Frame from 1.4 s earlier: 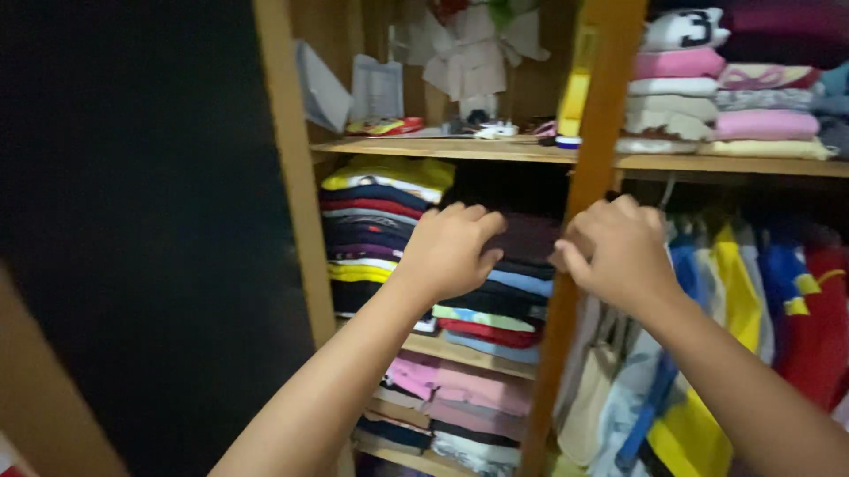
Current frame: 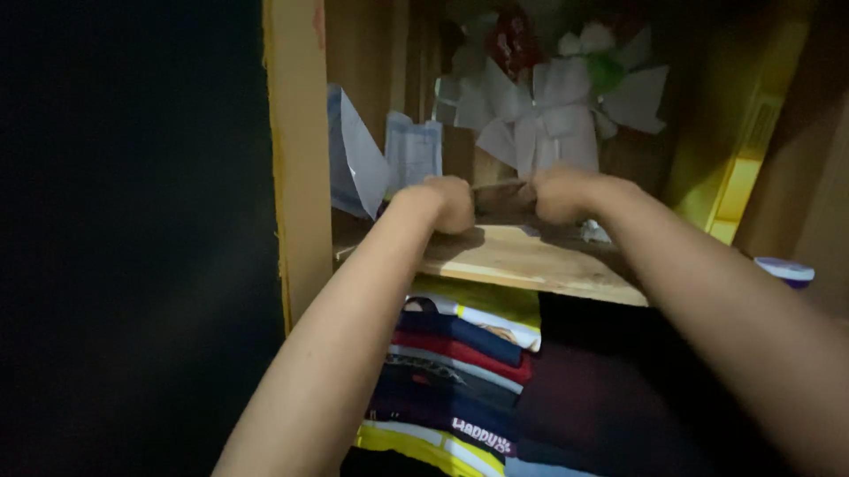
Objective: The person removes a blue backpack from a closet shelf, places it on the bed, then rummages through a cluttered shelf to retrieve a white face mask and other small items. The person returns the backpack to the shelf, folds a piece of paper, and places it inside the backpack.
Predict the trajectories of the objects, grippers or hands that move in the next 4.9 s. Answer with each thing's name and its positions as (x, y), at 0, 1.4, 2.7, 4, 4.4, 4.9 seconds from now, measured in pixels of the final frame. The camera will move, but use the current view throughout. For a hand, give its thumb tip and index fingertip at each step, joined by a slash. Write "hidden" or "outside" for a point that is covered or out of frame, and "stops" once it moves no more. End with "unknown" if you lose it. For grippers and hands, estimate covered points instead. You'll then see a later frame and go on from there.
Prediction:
large printed photo sheet: (501, 199) (520, 167) (684, 169) (703, 105) (703, 134) (704, 136)
left hand: (465, 221)/(458, 215) (459, 185)/(459, 171) (449, 220)/(433, 205) (563, 183)/(577, 180) (558, 187)/(568, 186) (558, 187)/(565, 186)
right hand: (547, 211)/(521, 210) (560, 171)/(578, 156) (724, 109)/(752, 93) (709, 129)/(721, 119) (726, 190)/(742, 178) (713, 188)/(737, 183)

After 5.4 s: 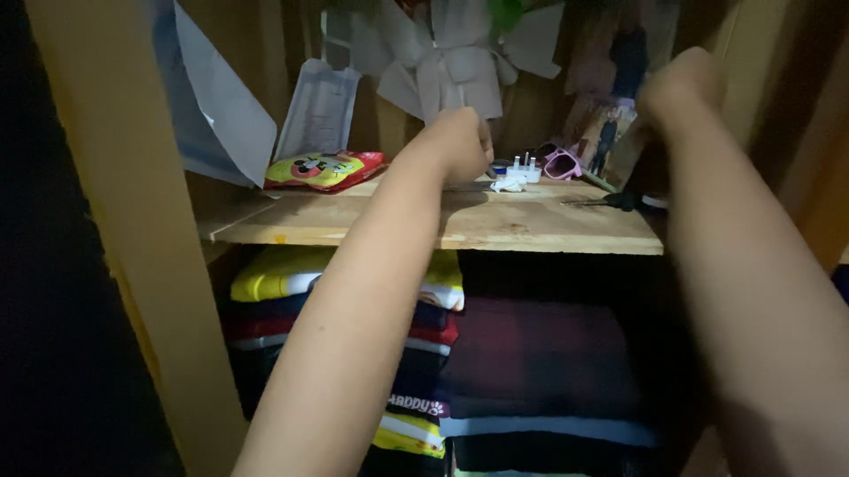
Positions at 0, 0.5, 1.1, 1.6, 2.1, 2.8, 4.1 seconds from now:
large printed photo sheet: (614, 95) (615, 97) (603, 97) (642, 93) stops
red and yellow snack packet: (322, 170) (322, 170) (322, 170) (322, 170) (367, 171) (346, 148) (262, 159)
left hand: (477, 158)/(485, 158) (482, 161)/(488, 159) (480, 161)/(485, 155) (346, 110)/(343, 95) (363, 196)/(343, 183) (353, 172)/(333, 135) (389, 195)/(392, 139)
right hand: (645, 87)/(670, 85) (660, 100)/(673, 86) (645, 81)/(669, 70) (572, 86)/(600, 68) (437, 139)/(437, 143) (439, 155)/(449, 160) (507, 145)/(512, 118)

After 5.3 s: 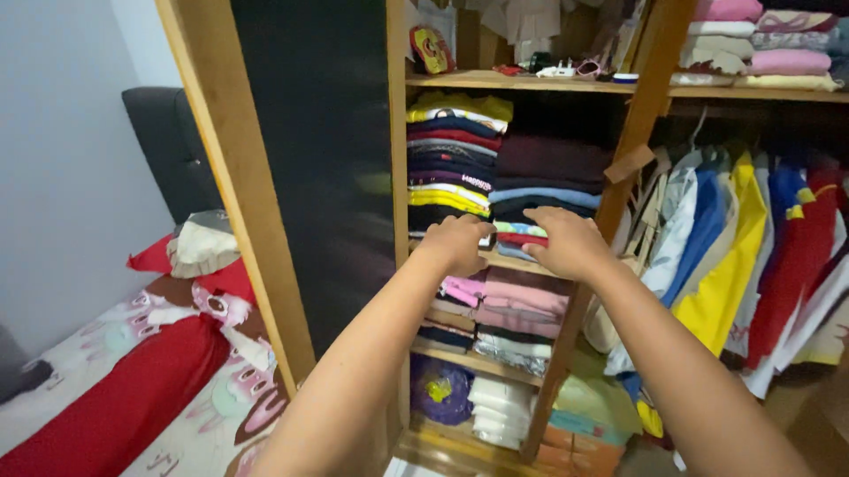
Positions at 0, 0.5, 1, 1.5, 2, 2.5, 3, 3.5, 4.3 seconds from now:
left hand: (483, 266)/(494, 227) (492, 365)/(494, 321) outside/(323, 418) outside outside outside outside outside outside
right hand: (527, 250)/(529, 213) (561, 355)/(548, 304) (424, 448)/(397, 385) outside outside outside outside outside outside

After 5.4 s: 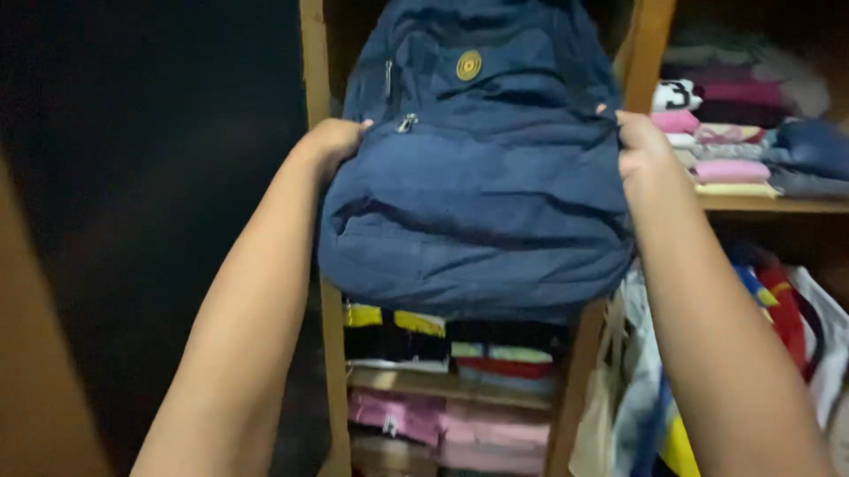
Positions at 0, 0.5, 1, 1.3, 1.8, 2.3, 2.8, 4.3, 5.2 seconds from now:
navy blue backpack: (478, 166) (476, 105) (462, 113) (459, 112) (459, 112) (464, 109) (456, 100) (463, 102) (464, 93)
left hand: (372, 122)/(370, 142) (385, 61)/(361, 65) (390, 101)/(391, 113) (376, 100)/(360, 86) (381, 103)/(359, 85) (400, 102)/(383, 88) (426, 105)/(413, 85) (431, 144)/(398, 108) (415, 128)/(415, 86)
right hand: (599, 105)/(586, 110) (575, 52)/(573, 56) (552, 73)/(558, 66) (545, 65)/(562, 66) (520, 76)/(550, 76) (477, 154)/(496, 97) (466, 150)/(486, 103) (507, 144)/(522, 107) (476, 172)/(496, 175)

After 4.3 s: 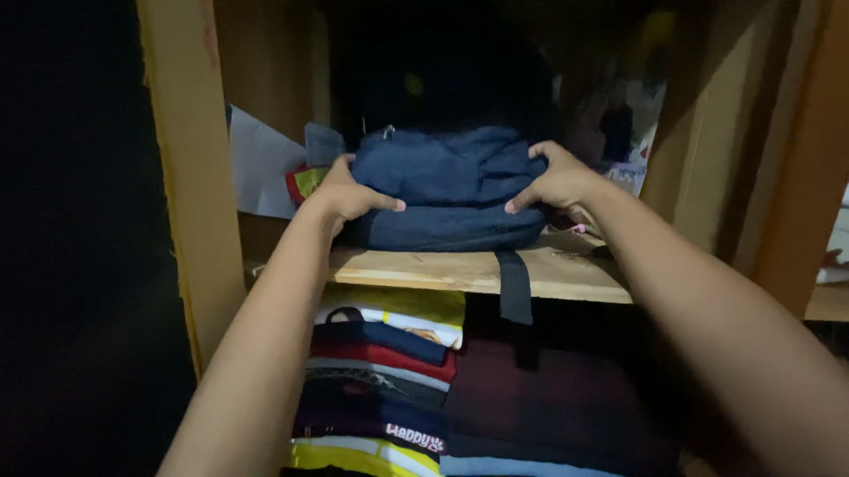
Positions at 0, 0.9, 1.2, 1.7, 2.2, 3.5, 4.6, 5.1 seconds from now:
navy blue backpack: (444, 148) (445, 139) (444, 140) (434, 139) (429, 148) (430, 155) (422, 157) (422, 157)
folded white paper with handwriting: (263, 164) (263, 164) (263, 164) (263, 164) (263, 164) (256, 175) (471, 86) (434, 108)
left hand: (401, 210)/(355, 157) (378, 188)/(376, 131) (372, 186)/(383, 135) (415, 238)/(421, 153) (410, 173)/(382, 132) (313, 144)/(297, 121) (324, 107)/(328, 130) (331, 132)/(312, 116)
right hand: (511, 209)/(526, 155) (471, 264)/(500, 262) (498, 260)/(479, 240) (570, 173)/(575, 169) (488, 190)/(530, 150) (474, 227)/(504, 170) (487, 103)/(496, 87) (453, 133)/(455, 116)

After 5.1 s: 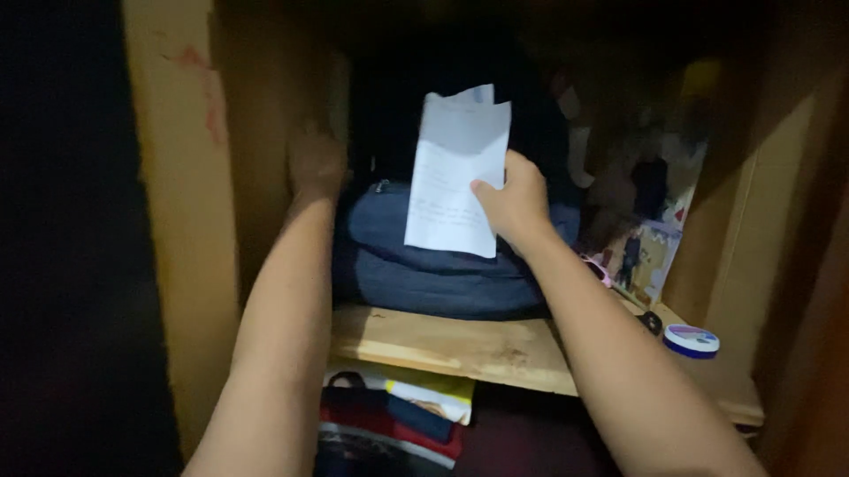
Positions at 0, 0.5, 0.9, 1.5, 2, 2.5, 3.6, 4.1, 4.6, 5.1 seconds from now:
folded white paper with handwriting: (458, 172) (448, 173) (451, 177) (459, 187) (456, 188) (531, 189) hidden outside outside outside
blue-bordered certificate paper: hidden hidden hidden hidden (313, 125) (319, 180) outside outside outside outside
left hand: (343, 162)/(325, 143) (324, 186)/(321, 188) (324, 182)/(316, 178) (338, 165)/(332, 170) (297, 107)/(274, 90) (265, 138)/(275, 122) outside outside outside outside
right hand: (478, 183)/(482, 163) (467, 186)/(467, 167) (467, 190)/(470, 170) (471, 201)/(473, 182) (467, 197)/(473, 177) (549, 164)/(562, 169) outside outside outside outside

